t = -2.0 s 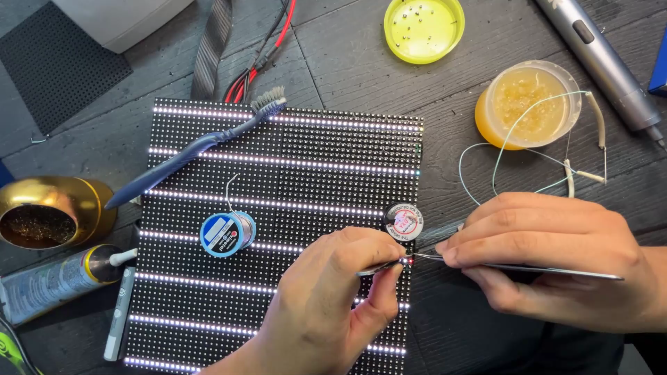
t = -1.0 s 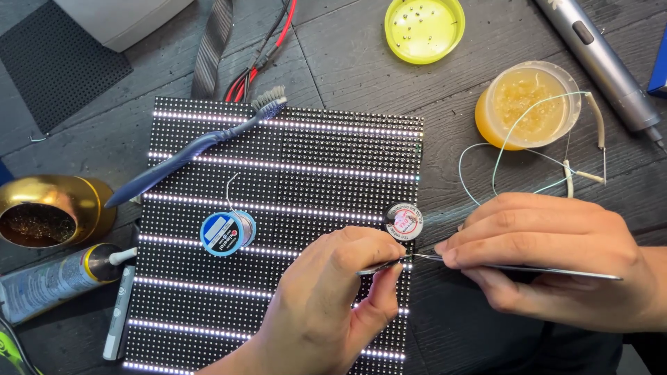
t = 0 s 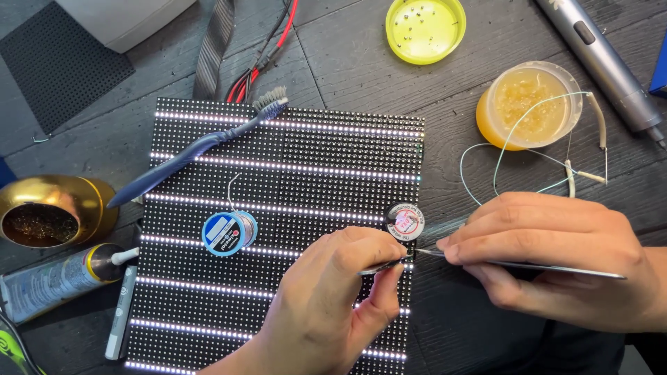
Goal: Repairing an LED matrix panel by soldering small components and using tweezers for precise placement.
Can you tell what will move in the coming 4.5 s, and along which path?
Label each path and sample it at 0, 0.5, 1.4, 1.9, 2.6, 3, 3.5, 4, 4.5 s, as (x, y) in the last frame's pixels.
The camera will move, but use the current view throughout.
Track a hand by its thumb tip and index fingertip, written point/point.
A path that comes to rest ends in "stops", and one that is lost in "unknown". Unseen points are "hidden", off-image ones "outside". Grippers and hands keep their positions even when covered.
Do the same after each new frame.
black curved-tip tweezers: (381, 267) (359, 247) (330, 237) (355, 248) (325, 227) (348, 260) (333, 278) (323, 271) (329, 295)
silver tweezers: (521, 266) (527, 262) (497, 311) (481, 336) (463, 308) stops
left hand: (398, 269)/(397, 252) (383, 265)/(375, 246) (356, 258)/(352, 235) (375, 263)/(380, 243) (342, 251)/(356, 223) (357, 284)/(376, 241) (358, 314)/(364, 273) (338, 276)/(349, 269) (356, 283)/(355, 272)
right hand: (468, 268)/(455, 256) (472, 262)/(461, 251) (516, 342)/(542, 325) (463, 350)/(475, 318) (451, 343)/(462, 308) (447, 344)/(514, 305) (455, 365)/(513, 320) (443, 348)/(486, 312) (437, 329)/(446, 292)

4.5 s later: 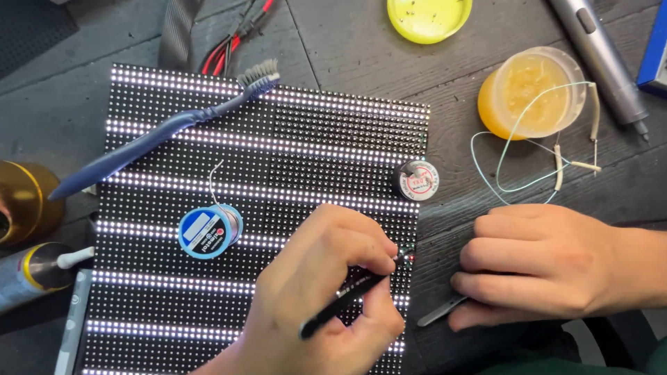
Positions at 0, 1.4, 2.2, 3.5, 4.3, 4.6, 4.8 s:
black curved-tip tweezers: (352, 295) (362, 308) (363, 308) (356, 313) (358, 326) stops
left hand: (381, 279)/(384, 268) (375, 285)/(396, 275) (380, 285)/(398, 276) (384, 278)/(409, 268) (391, 274)/(418, 267) (407, 278)/(417, 263) (392, 277)/(415, 271)
right hand: (453, 322)/(463, 283) (446, 311)/(443, 267) (447, 311)/(444, 268) (451, 287)/(460, 246) stops

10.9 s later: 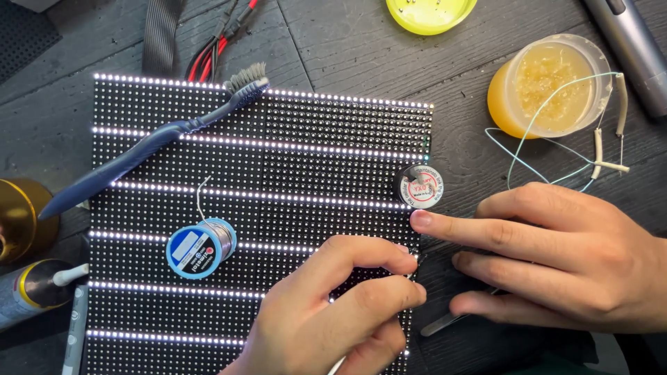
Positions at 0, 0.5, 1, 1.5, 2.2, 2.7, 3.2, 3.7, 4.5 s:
black curved-tip tweezers: (341, 363) (344, 364) (344, 364) (337, 357) (335, 355) stops
left hand: (393, 310)/(416, 295) (391, 300)/(415, 296) (389, 300)/(412, 296) (377, 312)/(394, 290) (354, 306)/(375, 295) (348, 306)/(367, 299) (346, 305)/(369, 298) (339, 306)/(366, 298) (347, 306)/(370, 300)
right hand: (455, 303)/(469, 261) (456, 304)/(470, 262) (453, 307)/(466, 262) (436, 305)/(447, 260) (428, 305)/(438, 260) stops

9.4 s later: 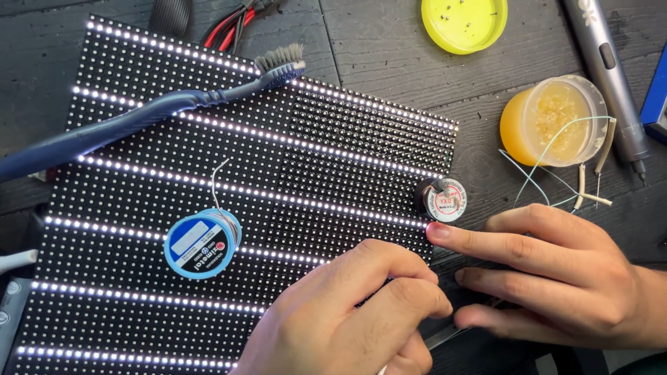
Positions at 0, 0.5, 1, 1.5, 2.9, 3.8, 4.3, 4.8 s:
black curved-tip tweezers: (382, 369) (378, 368) (376, 366) (377, 369) hidden (377, 316) outside outside
left hand: (396, 314)/(436, 308) (398, 315)/(434, 307) (408, 311)/(437, 322) (402, 321)/(448, 317) (378, 282)/(389, 266) (400, 318)/(435, 306) outside outside
right hand: (463, 321)/(473, 277) (463, 319)/(471, 277) (462, 321)/(473, 277) (470, 325)/(480, 282) outside outside outside/(465, 353) unknown

